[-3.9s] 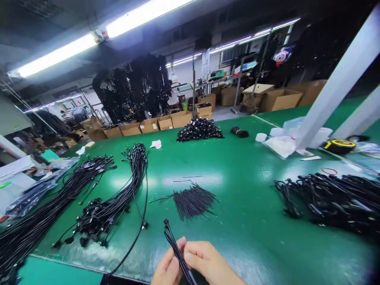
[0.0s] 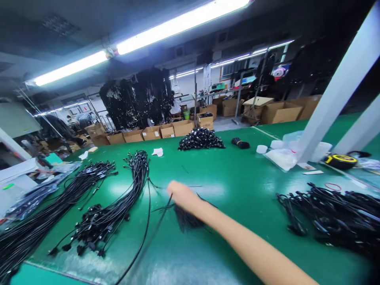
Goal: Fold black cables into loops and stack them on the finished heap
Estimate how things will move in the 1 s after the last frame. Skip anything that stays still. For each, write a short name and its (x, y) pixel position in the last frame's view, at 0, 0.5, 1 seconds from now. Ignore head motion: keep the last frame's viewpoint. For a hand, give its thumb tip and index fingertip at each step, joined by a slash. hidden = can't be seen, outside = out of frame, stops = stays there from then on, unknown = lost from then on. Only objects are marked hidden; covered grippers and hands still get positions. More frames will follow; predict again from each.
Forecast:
black cable: (166, 207) outside (147, 241)
right hand: (173, 189)/(171, 194) (198, 272)/(201, 282) (215, 238)/(209, 237)

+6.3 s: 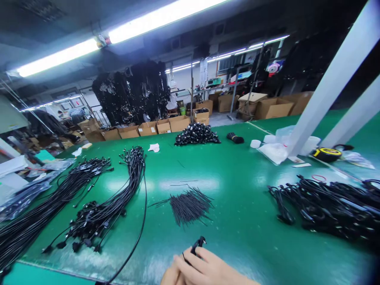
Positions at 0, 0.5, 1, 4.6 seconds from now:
black cable: (195, 249) (194, 255) (181, 239) (173, 260)
right hand: (191, 275)/(186, 278) (192, 275)/(193, 276) (193, 255)/(190, 264) (174, 267)/(182, 278)

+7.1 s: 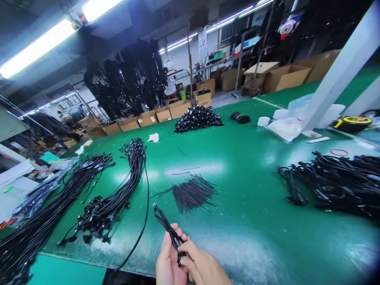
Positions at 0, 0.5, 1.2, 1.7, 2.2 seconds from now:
black cable: (172, 235) (172, 235) (197, 254) (198, 255) (200, 267)
right hand: (187, 256)/(180, 259) (185, 252)/(181, 254) (182, 232)/(197, 237) (195, 232)/(200, 234) (203, 223)/(200, 237)

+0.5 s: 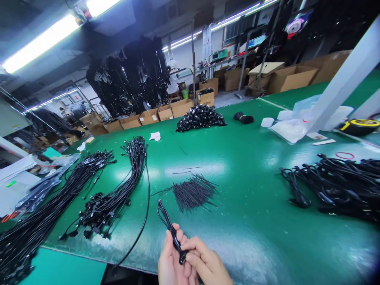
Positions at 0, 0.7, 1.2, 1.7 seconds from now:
black cable: (173, 234) (197, 253) (199, 254) (201, 266)
right hand: (185, 251)/(182, 253) (183, 230)/(198, 236) (197, 231)/(201, 233) (204, 223)/(201, 236)

